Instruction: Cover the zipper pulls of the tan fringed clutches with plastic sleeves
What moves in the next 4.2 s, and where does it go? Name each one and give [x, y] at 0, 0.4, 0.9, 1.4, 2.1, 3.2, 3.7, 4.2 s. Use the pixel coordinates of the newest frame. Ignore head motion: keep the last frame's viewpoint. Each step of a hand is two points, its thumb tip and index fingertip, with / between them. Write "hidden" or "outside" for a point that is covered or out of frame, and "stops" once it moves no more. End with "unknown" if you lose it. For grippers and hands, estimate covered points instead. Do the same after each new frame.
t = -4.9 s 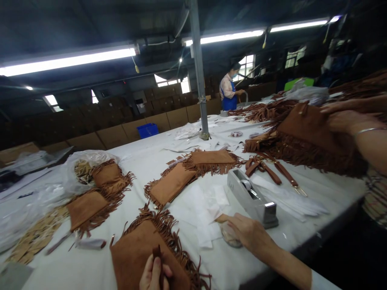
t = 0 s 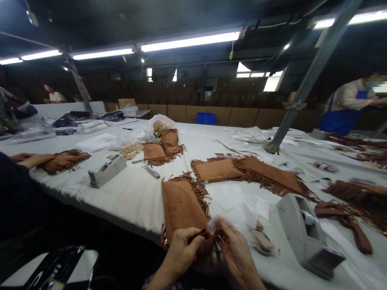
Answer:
long clear plastic sleeve: [233, 220] [231, 218] [230, 225] [228, 219] [239, 201] [212, 210] [180, 247] hidden
left hand: [204, 235]/[208, 245] [203, 236]/[205, 223] [203, 233]/[201, 235] [202, 237]/[201, 213] [186, 233]/[189, 242] [185, 231]/[187, 224] [168, 223]/[172, 228] unknown
right hand: [220, 220]/[218, 220] [216, 221]/[212, 221] [204, 230]/[204, 226] [199, 231]/[198, 235] [217, 205]/[216, 207] [189, 229]/[187, 227] [182, 238]/[178, 236] [172, 246]/[167, 234]

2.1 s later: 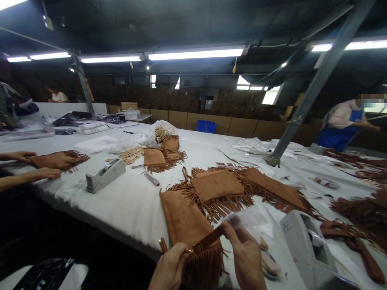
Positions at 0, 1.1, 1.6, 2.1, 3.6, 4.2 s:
long clear plastic sleeve: [245, 218] [215, 225] [180, 266] hidden [156, 283] [159, 280]
left hand: [187, 250]/[189, 261] [186, 248]/[188, 239] [167, 238]/[171, 242] unknown
right hand: [222, 222]/[220, 223] [190, 247]/[188, 244] [182, 255]/[177, 253] [171, 264]/[166, 250] [165, 265]/[165, 264] [168, 256]/[167, 259]

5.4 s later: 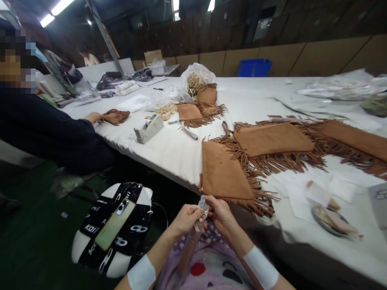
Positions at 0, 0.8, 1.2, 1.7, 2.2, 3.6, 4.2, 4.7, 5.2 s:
long clear plastic sleeve: [198, 226] [197, 220] [199, 207] [200, 203] [204, 207] hidden hidden [208, 209] [205, 208]
left hand: [206, 208]/[205, 219] [203, 204]/[204, 211] [198, 201]/[203, 204] [199, 200]/[201, 196] [198, 211]/[205, 200] unknown
right hand: [204, 197]/[210, 203] [201, 198]/[205, 207] [201, 197]/[205, 205] [200, 196]/[206, 206] [204, 195]/[205, 205] outside outside outside [208, 204]/[209, 214]

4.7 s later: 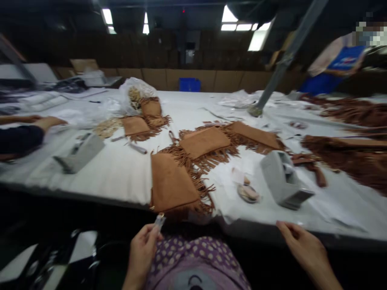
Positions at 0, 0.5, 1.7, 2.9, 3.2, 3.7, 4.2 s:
long clear plastic sleeve: [158, 225] [158, 223] [159, 228] [152, 231] [155, 226] [156, 233] [153, 250]
left hand: [158, 228]/[158, 233] [155, 228]/[160, 226] [156, 218]/[160, 225] [155, 221]/[154, 229] [155, 222]/[156, 225] [156, 223]/[158, 232] [153, 219]/[160, 231]
right hand: [273, 222]/[272, 227] [156, 220]/[159, 230] [168, 213]/[169, 229] [177, 219]/[177, 227] [168, 225]/[167, 239] [155, 221]/[156, 233] [158, 215]/[153, 230]

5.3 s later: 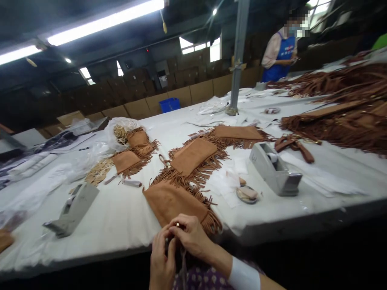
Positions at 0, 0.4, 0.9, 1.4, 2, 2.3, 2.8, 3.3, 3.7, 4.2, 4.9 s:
small translucent plastic sleeve: hidden hidden hidden [234, 179] [235, 176] [242, 176] [210, 202] [224, 172] [221, 180] [215, 192] [237, 196]
small flat tan piece: [242, 181] [242, 181] [242, 181] [232, 175] [232, 174] [235, 177] [236, 171] stops
left hand: [175, 237]/[175, 230] [176, 220]/[178, 223] [183, 221]/[184, 221] [182, 218]/[184, 222] [182, 218]/[183, 218] [181, 218]/[183, 220] [181, 216]/[184, 216] [183, 216]/[188, 217] [184, 223]/[188, 224] [216, 187]/[218, 193] [232, 180]/[229, 190]
right hand: [172, 226]/[169, 229] [217, 198]/[215, 203] [247, 191]/[253, 199] [239, 174]/[239, 178] [238, 172]/[240, 176] [240, 170]/[243, 171] [208, 200]/[204, 198] [215, 177]/[219, 181] [218, 182]/[220, 186] [227, 201]/[224, 207] [235, 190]/[235, 195]

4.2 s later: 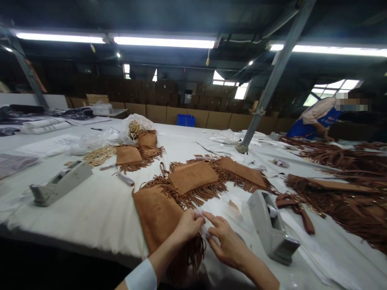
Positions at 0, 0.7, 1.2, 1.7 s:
small translucent plastic sleeve: [203, 222] [224, 236] [205, 235] hidden
left hand: [205, 218]/[205, 225] [225, 217]/[218, 226] [185, 209]/[186, 215] [162, 245]/[165, 250]
right hand: [212, 237]/[207, 242] [224, 229]/[222, 234] [204, 238]/[202, 240] unknown

